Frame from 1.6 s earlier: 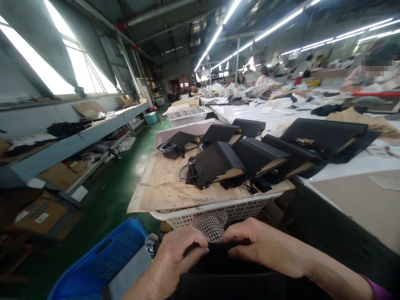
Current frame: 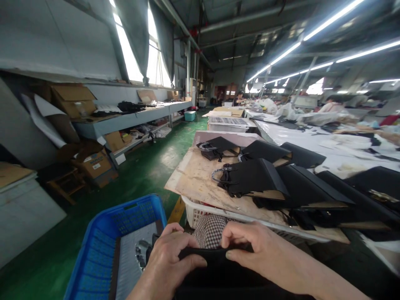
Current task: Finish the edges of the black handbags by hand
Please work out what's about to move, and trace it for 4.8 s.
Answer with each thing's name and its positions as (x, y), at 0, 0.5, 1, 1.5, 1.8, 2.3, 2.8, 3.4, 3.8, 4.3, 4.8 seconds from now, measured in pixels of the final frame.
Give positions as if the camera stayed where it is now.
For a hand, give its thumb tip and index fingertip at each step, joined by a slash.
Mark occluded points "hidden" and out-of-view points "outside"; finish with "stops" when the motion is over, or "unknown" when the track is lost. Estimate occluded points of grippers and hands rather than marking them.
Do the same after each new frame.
black handbag with silver handle: (216, 277) (214, 280) (214, 271) (217, 264) (217, 266) (217, 269) (222, 271) (223, 274) (221, 272) (208, 257) (198, 257)
left hand: (199, 256)/(197, 258) (201, 256)/(199, 259) (203, 248)/(200, 251) (206, 243)/(205, 249) (206, 244)/(205, 250) (208, 247)/(205, 251) (209, 248)/(207, 253) (210, 251)/(207, 256) (208, 250)/(206, 249) (206, 241)/(202, 231) (197, 235)/(196, 236)
right hand: (232, 253)/(227, 252) (222, 251)/(226, 260) (225, 242)/(228, 250) (227, 234)/(229, 249) (230, 239)/(230, 245) (237, 248)/(233, 253) (234, 251)/(232, 253) (232, 246)/(231, 253) (241, 258)/(231, 245) (224, 248)/(215, 236) (221, 247)/(208, 236)

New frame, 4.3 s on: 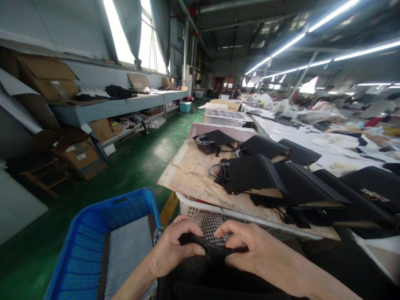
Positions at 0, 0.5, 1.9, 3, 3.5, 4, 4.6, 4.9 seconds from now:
black handbag with silver handle: (209, 272) (198, 273) (210, 277) (221, 277) (225, 280) (234, 285) (232, 287) (229, 288)
left hand: (206, 251)/(201, 238) (196, 245)/(195, 247) (207, 249)/(210, 252) (203, 248)/(212, 254) (215, 253)/(213, 252) (217, 253)/(224, 265) (219, 255)/(218, 260) (221, 257)/(220, 261)
right hand: (228, 261)/(218, 247) (224, 260)/(210, 247) (237, 267)/(223, 255) (236, 260)/(229, 254) (240, 263)/(233, 265) (241, 266)/(236, 266) (235, 260)/(231, 260) (234, 264)/(229, 262)

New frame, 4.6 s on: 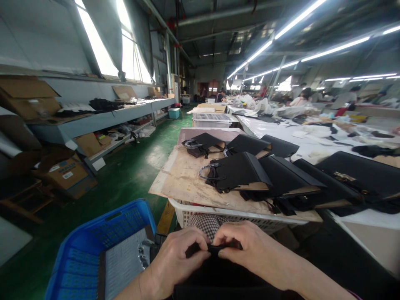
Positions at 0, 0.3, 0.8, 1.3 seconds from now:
right hand: (221, 253)/(217, 253) (221, 256)/(216, 255) (220, 256)/(221, 268) (221, 255)/(219, 264)

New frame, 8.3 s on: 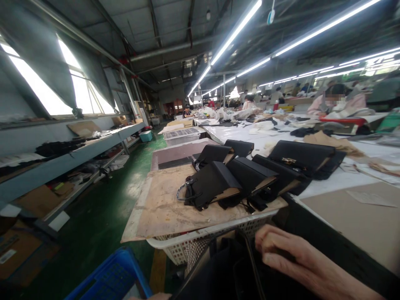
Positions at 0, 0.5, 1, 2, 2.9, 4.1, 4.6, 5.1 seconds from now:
black handbag with silver handle: (225, 271) (189, 277) (179, 281) (184, 278) (180, 289) (191, 283) (183, 287) (188, 277)
right hand: (263, 261)/(268, 270) (196, 242)/(200, 244) (191, 235)/(197, 239) (200, 250)/(209, 250) (207, 271)/(212, 266) (196, 242)/(206, 243) (193, 238)/(202, 243) (193, 241)/(199, 246)

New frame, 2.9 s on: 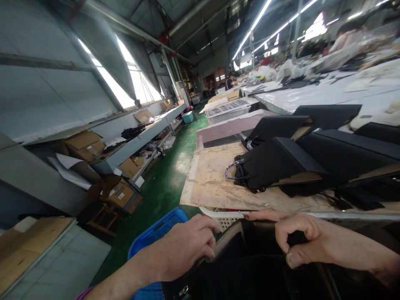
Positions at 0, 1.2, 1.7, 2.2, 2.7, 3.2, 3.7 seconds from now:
black handbag with silver handle: (250, 268) (261, 267) (250, 266) (254, 259) (251, 258) (256, 258) (257, 254)
left hand: (213, 247)/(212, 262) (213, 278)/(208, 274) (207, 263)/(210, 271) (212, 255)/(209, 262) (218, 249)/(216, 259) (232, 241)/(227, 256) (247, 234)/(251, 242)
right hand: (285, 265)/(291, 261) (264, 228)/(278, 233) (258, 223)/(270, 231) (257, 225)/(266, 233) (254, 224)/(262, 232) (256, 225)/(264, 233) (260, 230)/(268, 235)

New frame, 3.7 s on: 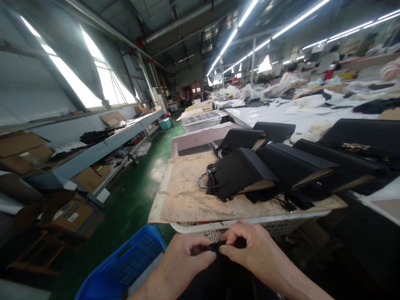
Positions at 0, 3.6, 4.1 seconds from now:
black handbag with silver handle: (222, 277) outside outside
left hand: (212, 255)/(216, 263) (290, 294)/(279, 291) (282, 284)/(272, 284)

